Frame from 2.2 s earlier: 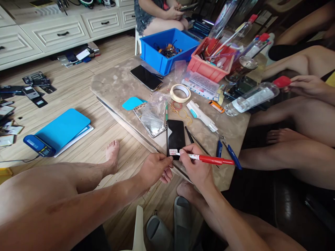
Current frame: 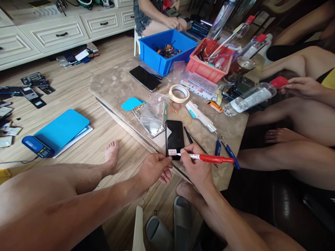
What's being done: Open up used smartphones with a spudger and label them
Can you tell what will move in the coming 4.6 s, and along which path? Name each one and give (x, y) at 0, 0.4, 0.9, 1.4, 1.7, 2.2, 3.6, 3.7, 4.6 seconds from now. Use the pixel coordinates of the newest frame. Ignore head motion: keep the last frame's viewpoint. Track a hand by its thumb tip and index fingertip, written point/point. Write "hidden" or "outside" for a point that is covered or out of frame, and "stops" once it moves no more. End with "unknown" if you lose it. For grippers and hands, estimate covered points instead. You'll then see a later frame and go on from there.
black smartphone with small sticker: (175, 139) (175, 139) (175, 140) (175, 140) (175, 139) (175, 140) (177, 141) (177, 141) (176, 127)
red and white marker pen: (206, 158) (207, 157) (207, 158) (206, 157) (207, 157) (206, 157) (208, 160) (206, 161) (201, 146)
left hand: (172, 157)/(172, 167) (171, 157)/(172, 167) (171, 157)/(172, 167) (171, 157)/(172, 167) (171, 157)/(172, 167) (171, 157)/(172, 167) (108, 176)/(118, 167) (109, 175)/(119, 165) (175, 145)/(173, 151)
right hand: (183, 149)/(184, 155) (182, 148)/(184, 154) (182, 148)/(183, 154) (183, 148)/(184, 154) (183, 148)/(184, 154) (183, 149)/(184, 154) (186, 146)/(184, 146) (187, 146)/(184, 143) (201, 131)/(196, 126)

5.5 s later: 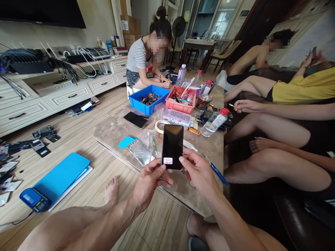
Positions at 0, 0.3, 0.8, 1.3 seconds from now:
black smartphone with small sticker: (173, 146) (173, 146) (176, 151) (160, 156)
left hand: (168, 165)/(170, 163) (168, 164)/(170, 163) (175, 174)/(178, 161) (164, 178)/(172, 179)
right hand: (180, 157)/(177, 151) (181, 156)/(177, 150) (178, 157)/(178, 142) (170, 161)/(168, 150)

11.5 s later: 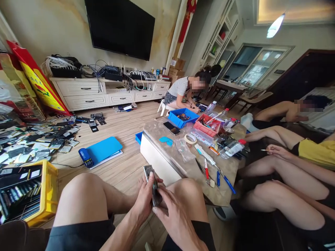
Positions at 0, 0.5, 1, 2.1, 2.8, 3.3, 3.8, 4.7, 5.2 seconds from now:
silver smartphone with exposed back: (152, 185) (155, 195) (133, 213) hidden hidden (135, 215) (137, 208) (153, 184) (156, 178)
clear plastic bag: (184, 149) (184, 149) (189, 143) hidden hidden (149, 155) (158, 160) (158, 128) (158, 128)
yellow rubber band: hidden (156, 183) (135, 190) hidden hidden (135, 202) (137, 194) (148, 178) (153, 170)
left hand: (153, 170)/(162, 176) (146, 176)/(164, 183) (137, 197)/(148, 207) unknown
right hand: (159, 205)/(156, 186) (174, 186)/(170, 179) (188, 146)/(188, 147) unknown

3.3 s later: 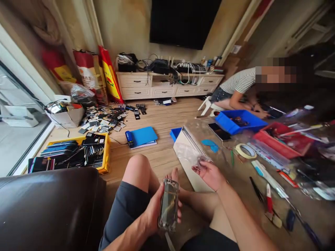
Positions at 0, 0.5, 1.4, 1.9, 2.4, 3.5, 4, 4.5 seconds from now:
silver smartphone with exposed back: (169, 205) (176, 201) (194, 185) (199, 181) (199, 182) (183, 205) (183, 206) (180, 206)
clear plastic bag: (188, 154) (198, 162) (203, 127) stops
yellow rubber band: (170, 193) (177, 188) (190, 177) (197, 172) (198, 172) (186, 192) (186, 193) (189, 199)
left hand: (162, 182)/(181, 204) (169, 176)/(191, 186) (196, 171)/(190, 171) (198, 171)/(198, 167) (199, 172)/(195, 164) (196, 211)/(193, 202) (193, 215)/(195, 202) (187, 215)/(193, 200)
right hand: (198, 161)/(200, 159) (207, 167)/(204, 164) (206, 197)/(194, 187) (209, 192)/(196, 184) (209, 195)/(198, 185) (195, 199)/(189, 194) (194, 200)/(188, 192) (193, 202)/(194, 208)

